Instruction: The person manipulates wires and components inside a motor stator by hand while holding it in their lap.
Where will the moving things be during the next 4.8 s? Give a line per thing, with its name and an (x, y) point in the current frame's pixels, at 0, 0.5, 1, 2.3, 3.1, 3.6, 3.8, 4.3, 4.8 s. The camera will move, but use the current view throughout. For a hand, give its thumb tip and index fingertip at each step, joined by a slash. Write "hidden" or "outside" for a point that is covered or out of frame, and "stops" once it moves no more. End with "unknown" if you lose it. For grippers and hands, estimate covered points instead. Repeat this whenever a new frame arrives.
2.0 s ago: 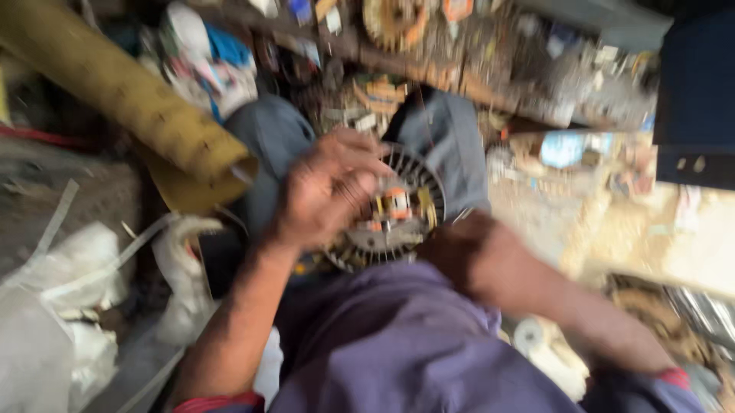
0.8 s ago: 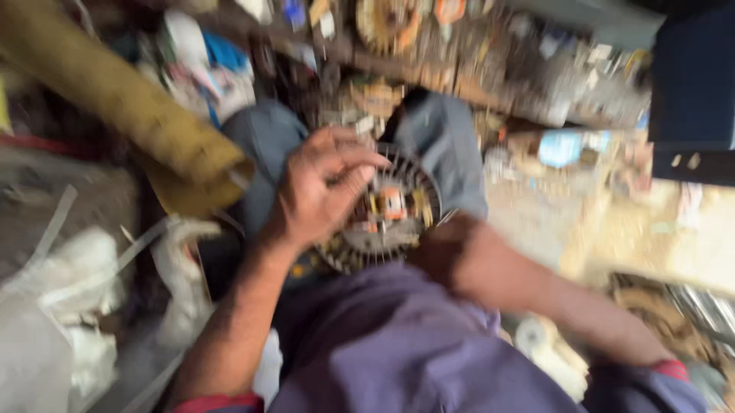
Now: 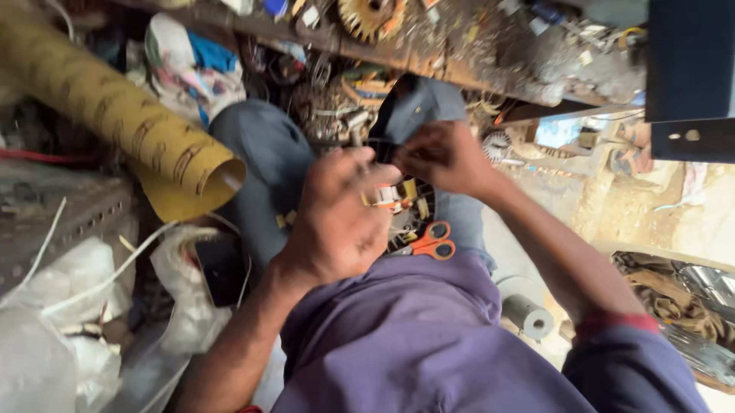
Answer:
motor stator with copper windings: (385, 197) (364, 194) (369, 193) (363, 188) (362, 200) (370, 198) (375, 198) (362, 201) (365, 186)
left hand: (397, 207)/(390, 204) (383, 213)/(378, 176) (353, 178)/(353, 161) (378, 220)/(373, 187) (378, 220)/(379, 203) (360, 196)/(361, 182) (376, 199)/(373, 184) (380, 214)/(387, 198) (367, 199)/(364, 182)
right hand: (395, 162)/(395, 154) (441, 190)/(441, 185) (428, 257)/(423, 247) (423, 202)/(415, 188) (422, 179)/(435, 175) (424, 247)/(426, 241) (376, 141)/(380, 134) (419, 173)/(426, 164) (424, 212)/(433, 205)

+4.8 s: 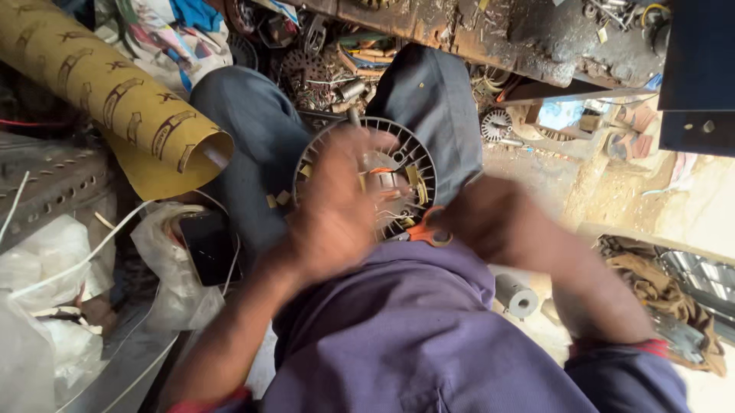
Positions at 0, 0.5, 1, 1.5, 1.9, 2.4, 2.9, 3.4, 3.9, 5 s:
motor stator with copper windings: (377, 185) (373, 196) (368, 201) (379, 195) (370, 206) (375, 201) (378, 192) (373, 187) (367, 199) (385, 197)
thin copper wire: hidden hidden hidden (414, 82) (416, 80) (418, 77) (420, 75) (400, 108) (408, 115) hidden
left hand: (379, 199)/(376, 181) (372, 168)/(374, 157) (382, 163)/(369, 153) (393, 218)/(389, 208) (375, 172)/(373, 163) (398, 147)/(380, 135) (398, 235)/(391, 224) (344, 175)/(346, 165) (368, 163)/(365, 154) (384, 172)/(376, 165)
right hand: (437, 210)/(446, 202) (413, 249)/(413, 235) (392, 161)/(409, 157) (415, 176)/(411, 169) (403, 252)/(405, 248) (401, 113)/(406, 112) (409, 144)/(416, 134) (432, 250)/(414, 234) (396, 221)/(380, 198) (392, 114)/(390, 113)

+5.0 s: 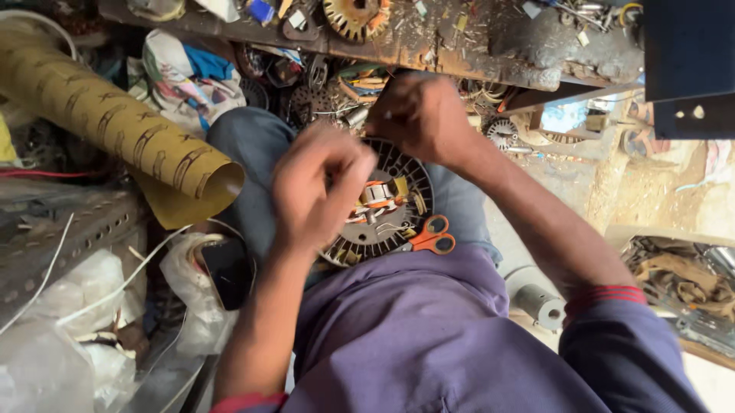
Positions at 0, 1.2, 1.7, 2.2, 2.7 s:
left hand: (371, 173)/(364, 167) (381, 173)/(376, 165) (386, 217)/(390, 203) (383, 212)/(379, 187) (358, 175)/(360, 160)
right hand: (378, 120)/(376, 119) (378, 124)/(379, 116) (398, 157)/(401, 147) (435, 210)/(428, 204) (420, 241)/(416, 231)

